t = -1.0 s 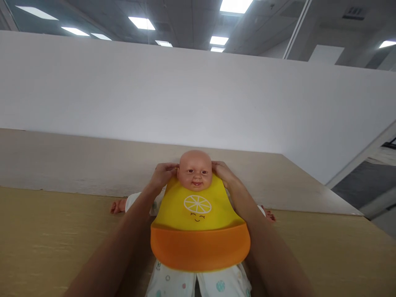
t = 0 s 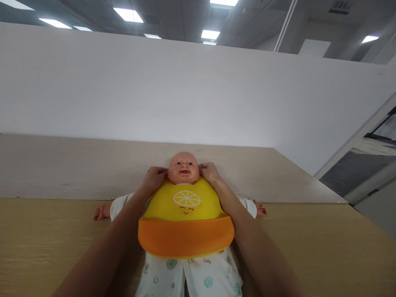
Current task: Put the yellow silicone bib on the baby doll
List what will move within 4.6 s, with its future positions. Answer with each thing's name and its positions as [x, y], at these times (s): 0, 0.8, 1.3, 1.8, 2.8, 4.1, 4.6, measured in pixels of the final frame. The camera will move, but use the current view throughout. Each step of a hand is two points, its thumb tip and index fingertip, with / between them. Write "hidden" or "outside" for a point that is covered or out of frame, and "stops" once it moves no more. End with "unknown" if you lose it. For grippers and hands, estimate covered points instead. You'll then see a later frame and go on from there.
yellow silicone bib with orange pocket: [186, 214] [185, 209] [183, 202] stops
left hand: [167, 174]/[171, 176] [169, 182]/[170, 178] [166, 178]/[165, 178] [167, 177]/[165, 178] [157, 221]/[158, 204] [135, 217]/[143, 200] [153, 191]/[161, 177]

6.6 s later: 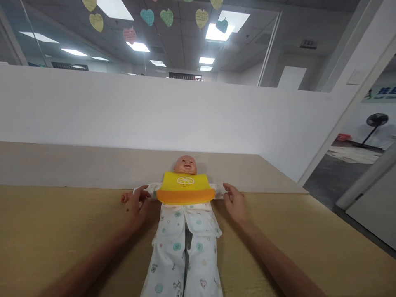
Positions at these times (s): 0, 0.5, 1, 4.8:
yellow silicone bib with orange pocket: [185, 187] [185, 187] [185, 192] outside
baby doll in white pajamas: [186, 211] [186, 211] [186, 209] outside
left hand: [146, 198]/[149, 187] [170, 163]/[172, 169] [171, 165]/[178, 168] [183, 272]/[182, 251]
right hand: [226, 195]/[222, 187] [204, 168]/[201, 172] [204, 168]/[197, 169] unknown

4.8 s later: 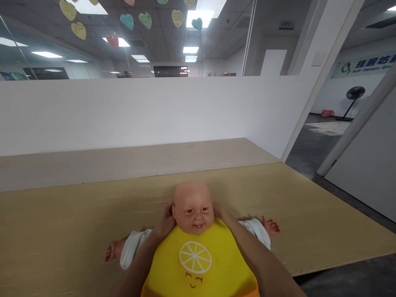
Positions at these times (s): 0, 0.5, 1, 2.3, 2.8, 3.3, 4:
yellow silicone bib with orange pocket: [197, 268] [196, 265] [194, 263] [194, 259] stops
left hand: [186, 215]/[184, 204] [177, 207]/[181, 197] [173, 207]/[178, 198] [173, 206]/[175, 198] [173, 207]/[174, 199] [173, 206]/[172, 201] [166, 201]/[168, 199]

